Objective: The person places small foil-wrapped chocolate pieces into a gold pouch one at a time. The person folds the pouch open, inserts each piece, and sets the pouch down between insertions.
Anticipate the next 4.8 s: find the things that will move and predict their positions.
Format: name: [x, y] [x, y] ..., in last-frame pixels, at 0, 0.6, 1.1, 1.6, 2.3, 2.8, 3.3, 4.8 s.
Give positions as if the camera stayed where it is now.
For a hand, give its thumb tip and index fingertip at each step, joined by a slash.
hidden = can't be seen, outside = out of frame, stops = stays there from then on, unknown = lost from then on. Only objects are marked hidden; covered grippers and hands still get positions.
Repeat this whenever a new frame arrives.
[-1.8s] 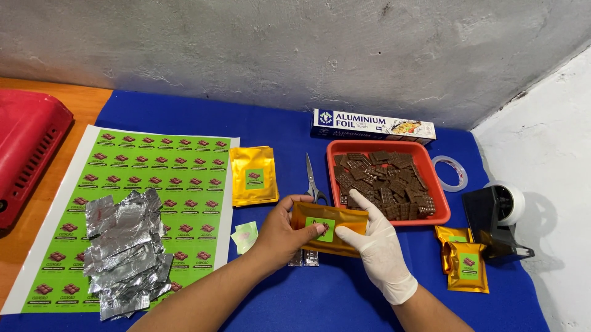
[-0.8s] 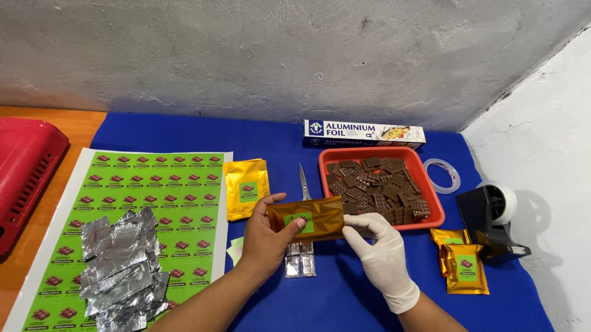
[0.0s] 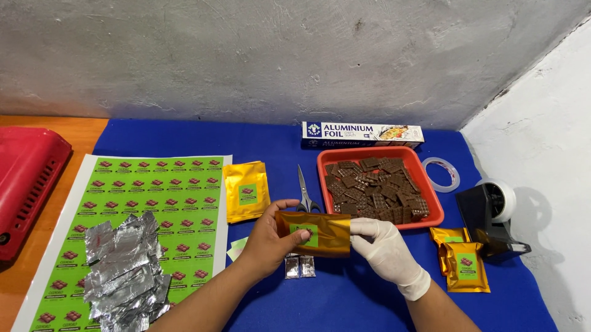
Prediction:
gold pouch with green label: [314, 233] [318, 235] [322, 237] [324, 230] [324, 228] [327, 235] stops
left hand: [309, 234]/[300, 206] [314, 236]/[305, 208] [316, 238]/[310, 209] [309, 229]/[307, 216] [313, 239]/[310, 207] [313, 240]/[312, 207] [312, 240]/[313, 212] [309, 237]/[308, 211]
right hand: [350, 237]/[331, 234] [333, 247]/[325, 235] [333, 240]/[327, 232] [341, 235]/[329, 222] [341, 231]/[331, 219] [334, 242]/[329, 220] [338, 246]/[338, 220] [349, 242]/[336, 232]

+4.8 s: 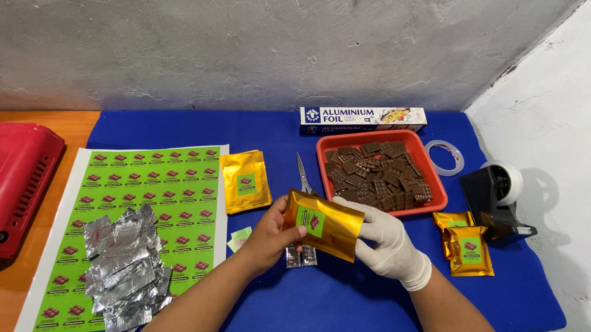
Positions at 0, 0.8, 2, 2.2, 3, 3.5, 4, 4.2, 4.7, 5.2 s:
gold pouch with green label: [323, 226] [309, 239] [321, 225] [321, 224] [327, 228] [308, 216] [301, 228] [302, 227] [311, 223] [313, 226]
small foil-wrapped chocolate piece: hidden hidden hidden hidden hidden [358, 231] [352, 292] [346, 308] [344, 265] [334, 265]
left hand: [306, 229]/[305, 203] [294, 236]/[309, 208] [304, 230]/[304, 205] [306, 229]/[306, 199] [313, 233]/[312, 216] [296, 222]/[299, 192] [286, 229]/[301, 203] [287, 228]/[298, 201] [292, 227]/[293, 202] [297, 226]/[300, 204]
right hand: [346, 234]/[333, 224] [348, 308]/[336, 251] [361, 241]/[346, 232] [352, 230]/[333, 212] [338, 237]/[333, 220] [369, 229]/[368, 232] [362, 291]/[365, 287] [360, 305]/[364, 302] [352, 255]/[350, 261] [339, 256]/[340, 263]

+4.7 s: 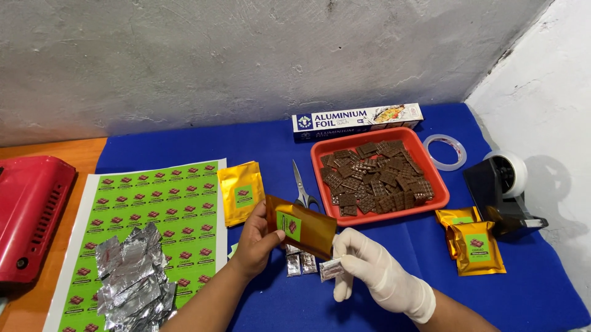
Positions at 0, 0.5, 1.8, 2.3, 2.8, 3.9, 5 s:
gold pouch with green label: [301, 228] [304, 230] [305, 226] [307, 225] [312, 228] [313, 234] [309, 233]
small foil-wrapped chocolate piece: [332, 268] [325, 269] [341, 228] hidden hidden hidden hidden
left hand: [285, 233]/[285, 208] [289, 232]/[291, 209] [289, 229]/[285, 207] [296, 228]/[294, 213] [299, 231]/[296, 219] [299, 231]/[303, 222] [305, 233]/[308, 223]
right hand: [339, 258]/[340, 264] [328, 259]/[332, 266] [345, 232]/[343, 236] [339, 228]/[335, 234] [334, 238]/[321, 225] [338, 258]/[310, 231] [346, 259]/[315, 232]

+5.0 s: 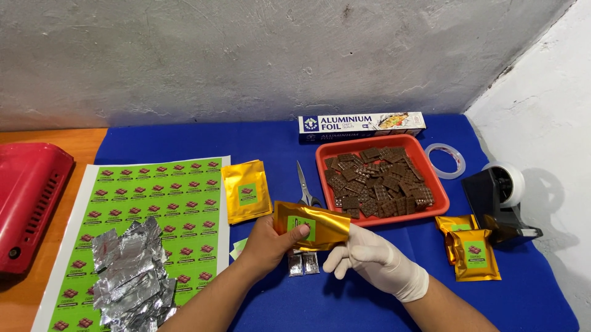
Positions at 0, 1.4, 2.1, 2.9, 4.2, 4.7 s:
left hand: [308, 227]/[310, 219] [298, 220]/[304, 215] [302, 222]/[306, 216] [305, 222]/[307, 215] stops
right hand: [350, 252]/[318, 227] [368, 247]/[324, 214] [366, 250]/[324, 218] [355, 249]/[323, 215] [351, 238]/[326, 203] [362, 246]/[327, 210]

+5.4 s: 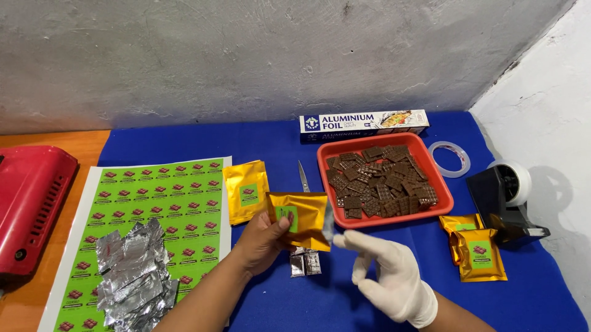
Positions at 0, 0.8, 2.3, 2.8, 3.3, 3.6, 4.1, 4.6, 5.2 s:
gold pouch with green label: [300, 220] [295, 248] [314, 243] [295, 236] [290, 236] [300, 213] [316, 229] [314, 231] [320, 236]
left hand: [290, 220]/[299, 210] [283, 235]/[300, 238] [298, 229]/[305, 228] [284, 221]/[295, 225] [280, 223]/[294, 224] [283, 210]/[290, 207] [302, 228]/[306, 218] [297, 229]/[302, 217] [307, 238]/[310, 230]
right hand: [361, 278]/[349, 235] [330, 307]/[332, 277] [311, 269]/[306, 248] [330, 288]/[315, 281] [332, 278]/[325, 264] [334, 250]/[337, 221] [317, 245]/[310, 225] [313, 253]/[307, 227] [322, 245]/[314, 214]

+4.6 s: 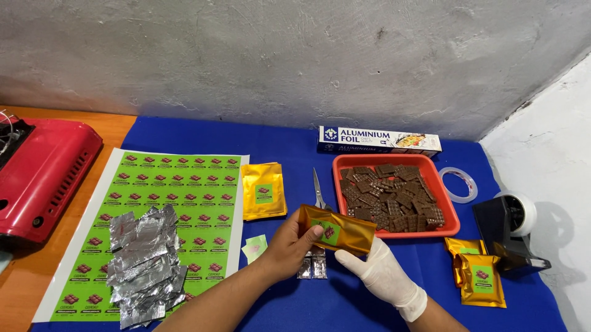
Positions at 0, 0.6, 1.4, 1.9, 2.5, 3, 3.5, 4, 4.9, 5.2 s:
gold pouch with green label: [336, 231] [341, 237] [338, 234] [334, 249] [334, 247] [334, 222] [334, 222] [329, 217] stops
left hand: [321, 227]/[324, 218] [328, 237]/[330, 232] [330, 251]/[324, 248] [321, 236]/[328, 231] [322, 237]/[328, 230] [318, 224]/[320, 216] [317, 215]/[323, 217] [313, 210]/[317, 213] stops
right hand: [335, 252]/[329, 227] [346, 244]/[336, 216] [364, 231]/[363, 231] [347, 272]/[352, 262] [361, 263]/[361, 261] [360, 231]/[359, 229] [348, 239]/[341, 234] [355, 234]/[356, 242] [325, 240]/[323, 224] [328, 241]/[326, 222]

